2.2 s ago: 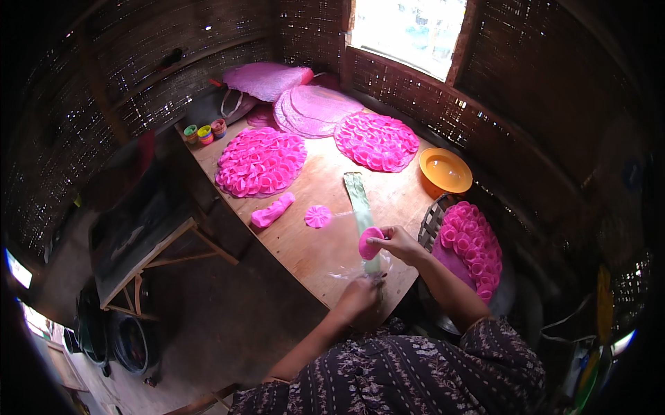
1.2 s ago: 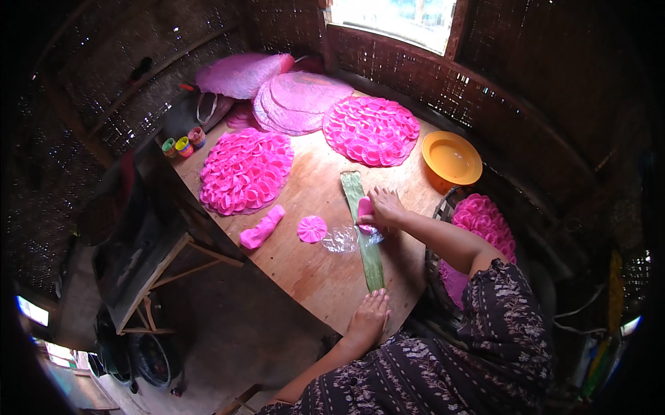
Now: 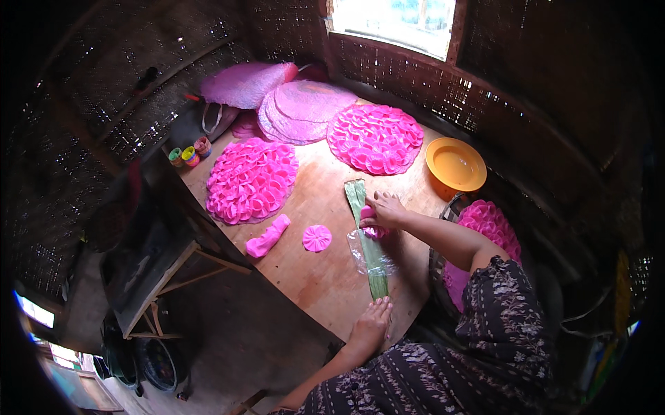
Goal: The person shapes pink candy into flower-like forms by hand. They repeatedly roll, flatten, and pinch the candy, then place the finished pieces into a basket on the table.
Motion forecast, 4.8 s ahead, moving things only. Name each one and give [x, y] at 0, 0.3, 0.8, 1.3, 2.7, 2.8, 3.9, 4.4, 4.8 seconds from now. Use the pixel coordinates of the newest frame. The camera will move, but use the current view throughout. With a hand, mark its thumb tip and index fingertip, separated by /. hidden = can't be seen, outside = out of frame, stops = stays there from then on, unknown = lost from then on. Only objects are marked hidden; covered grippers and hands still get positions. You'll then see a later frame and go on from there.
clear plastic sheet: [371, 252] [379, 234] [371, 305] stops
pleated pink candy disc: [371, 220] [369, 206] [401, 229] [367, 267] [351, 282] [352, 284] [345, 288] [337, 281] [333, 260]
left hand: [387, 322]/[389, 305] [389, 314]/[390, 297] [364, 272]/[354, 261] [364, 263]/[368, 259] [319, 265]/[345, 266] [320, 265]/[347, 268] [350, 285]/[349, 276] [321, 276]/[333, 272] [299, 287]/[305, 273]
right hand: [361, 227]/[369, 204] [355, 212]/[359, 185] [398, 226]/[404, 218] [377, 251]/[374, 246] [361, 263]/[354, 260] [360, 268]/[354, 262] [352, 278]/[346, 268] [352, 269]/[347, 252] [337, 251]/[339, 225]

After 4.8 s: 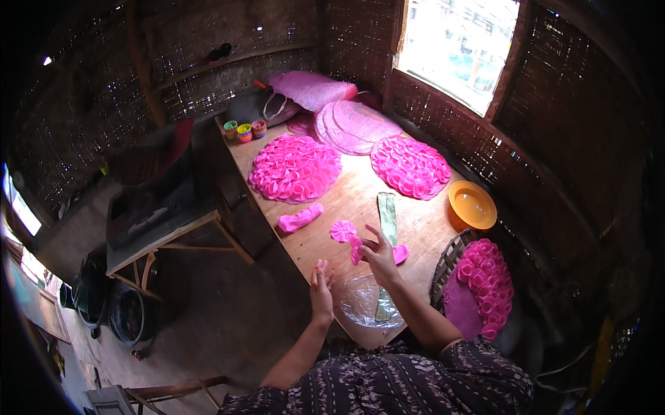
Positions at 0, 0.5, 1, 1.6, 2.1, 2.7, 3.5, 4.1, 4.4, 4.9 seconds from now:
pleated pink candy disc: [355, 250] [327, 255] stops
flat piece of pink candy: [400, 254] [400, 254] [396, 246] [310, 199] [366, 178] [382, 202] [410, 247] [409, 280] hidden hidden
left hand: [317, 268]/[322, 261] [306, 278]/[299, 275] [321, 225]/[309, 203] [308, 214]/[300, 205] [321, 204]/[298, 186] [320, 239]/[329, 262] [368, 237]/[405, 243] [390, 257]/[390, 241] [421, 277]/[417, 238] [427, 280]/[423, 254]
right hand: [359, 246]/[366, 226] [357, 251]/[349, 234] [393, 244]/[401, 238] [305, 209]/[311, 188] [369, 177]/[369, 170] [455, 218]/[466, 218] [385, 307]/[384, 267] [451, 279]/[437, 217] [403, 369]/[396, 313] [452, 320]/[430, 257]

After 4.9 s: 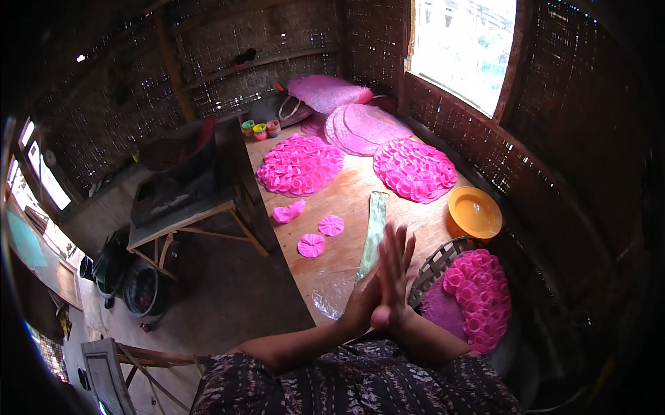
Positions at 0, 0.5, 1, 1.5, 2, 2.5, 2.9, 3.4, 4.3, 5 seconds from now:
clear plastic sheet: [332, 296] [332, 296] [341, 300] [320, 256] [337, 285] [355, 278] [359, 276] [364, 242] [357, 300] [357, 300]
flat piece of pink candy: hidden hidden [290, 298] [322, 272] [351, 278] [371, 278] [375, 271] [388, 232] [390, 254] [373, 266]
left hand: [376, 274]/[388, 251] [364, 306]/[395, 310] [276, 269]/[311, 262] [318, 245]/[346, 245] [347, 267]/[363, 267] [361, 328]/[364, 311] [360, 330]/[365, 314] [359, 328]/[365, 314] [361, 246]/[373, 252] [325, 252]/[335, 253]
right hand: [382, 320]/[372, 248] [342, 390]/[314, 332] [349, 268]/[350, 254] [338, 243]/[339, 234] [351, 269]/[358, 256] [362, 288]/[382, 265] [365, 284]/[386, 254] [375, 236]/[398, 214] [405, 243]/[406, 238] [377, 259]/[381, 248]

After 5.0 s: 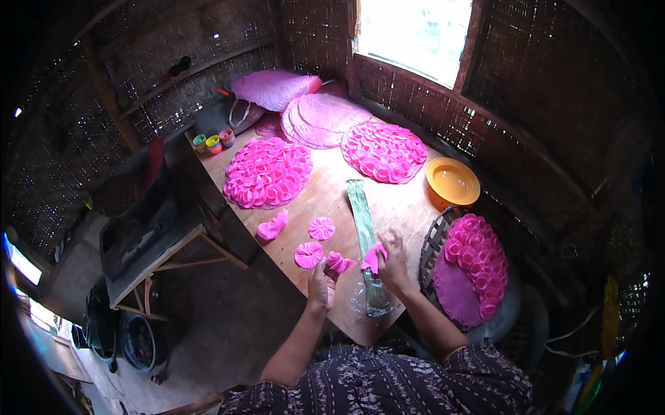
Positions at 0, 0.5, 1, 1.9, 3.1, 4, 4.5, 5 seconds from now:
small pleated pink candy disc: [321, 228] [321, 228] [321, 228] [321, 228] [321, 228] [322, 229] [323, 254] [377, 281]
small pink candy cone: [338, 262] [356, 264] [362, 266] [367, 265] [347, 260] [327, 227] hidden hidden
left hand: [325, 258]/[335, 255] [354, 263]/[353, 257] [347, 263]/[356, 256] [360, 268]/[366, 258] [340, 269]/[344, 257] [289, 270]/[296, 268] [317, 250]/[325, 248] [371, 289]/[374, 280]
right hand: [376, 250]/[375, 238] [361, 261]/[361, 254] [366, 266]/[364, 262] [372, 257]/[369, 256] [362, 274]/[346, 264] [343, 237]/[328, 230] [354, 260]/[330, 257] [379, 288]/[379, 258]

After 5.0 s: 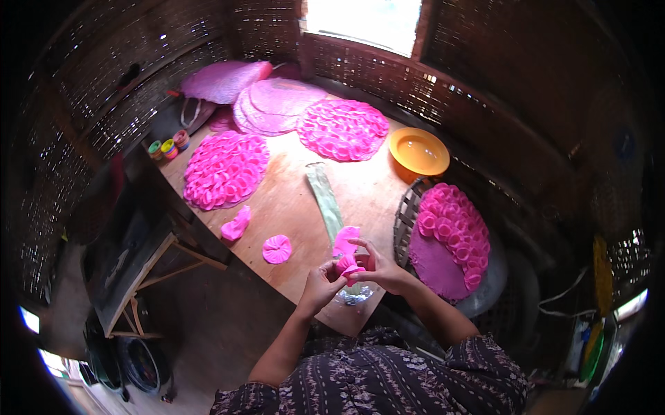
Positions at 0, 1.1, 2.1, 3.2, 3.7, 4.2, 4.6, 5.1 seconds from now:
clear plastic sheet: [355, 292] [355, 292] [355, 292] [355, 292] [355, 292] [341, 246] [335, 227] [335, 227]
small pleated pink candy disc: [349, 269] [466, 270] hidden hidden hidden hidden hidden hidden
flat piece of pink candy: [346, 241] [346, 241] [359, 224] [345, 243] [336, 200] [389, 208] [345, 244] [347, 228]
left hand: [346, 276]/[348, 266] [381, 272]/[379, 255] [301, 267]/[302, 263] [365, 315]/[357, 297] [363, 314]/[358, 295] [344, 249]/[331, 234] [339, 250]/[340, 246] [286, 248]/[297, 243]
right hand: [354, 274]/[349, 243] [462, 270]/[473, 249] [361, 215]/[361, 211] [340, 256]/[352, 225] [325, 207]/[341, 178] [377, 200]/[394, 194] [346, 227]/[355, 230] [327, 243]/[321, 246]

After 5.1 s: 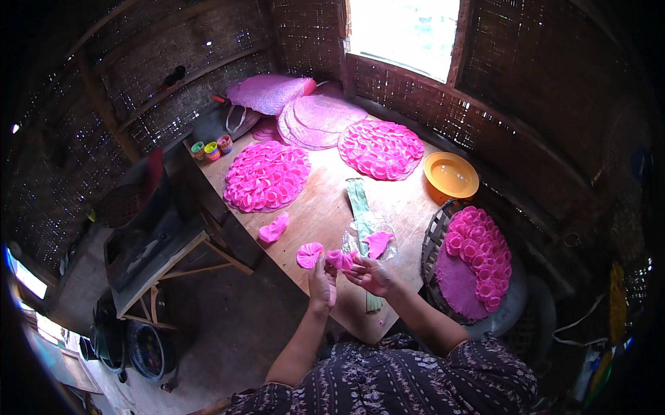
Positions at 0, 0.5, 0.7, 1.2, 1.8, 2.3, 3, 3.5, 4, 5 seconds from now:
pleated pink candy disc: [310, 255] [310, 255] [310, 255] [310, 255] [310, 255] [312, 256] [312, 267] [354, 282] [403, 276] [474, 275]
small pink candy cone: [340, 259] [347, 262] [353, 268] [339, 264] [317, 260] [317, 256] hidden hidden hidden hidden
left hand: [320, 254]/[330, 251] [353, 265]/[350, 257] [346, 264]/[347, 256] [333, 270]/[337, 261] [314, 276]/[307, 264] [295, 275]/[295, 265] [289, 263]/[297, 256] [324, 265]/[335, 261] [372, 286]/[353, 260] [347, 276]/[330, 255]
right hand: [359, 254]/[353, 257] [358, 262]/[347, 253] [354, 263]/[348, 255] [350, 262]/[338, 255] [329, 262]/[321, 250] [331, 263]/[317, 253] [341, 273]/[319, 264] [366, 261]/[353, 259] [405, 282]/[417, 254] [477, 269]/[489, 248]

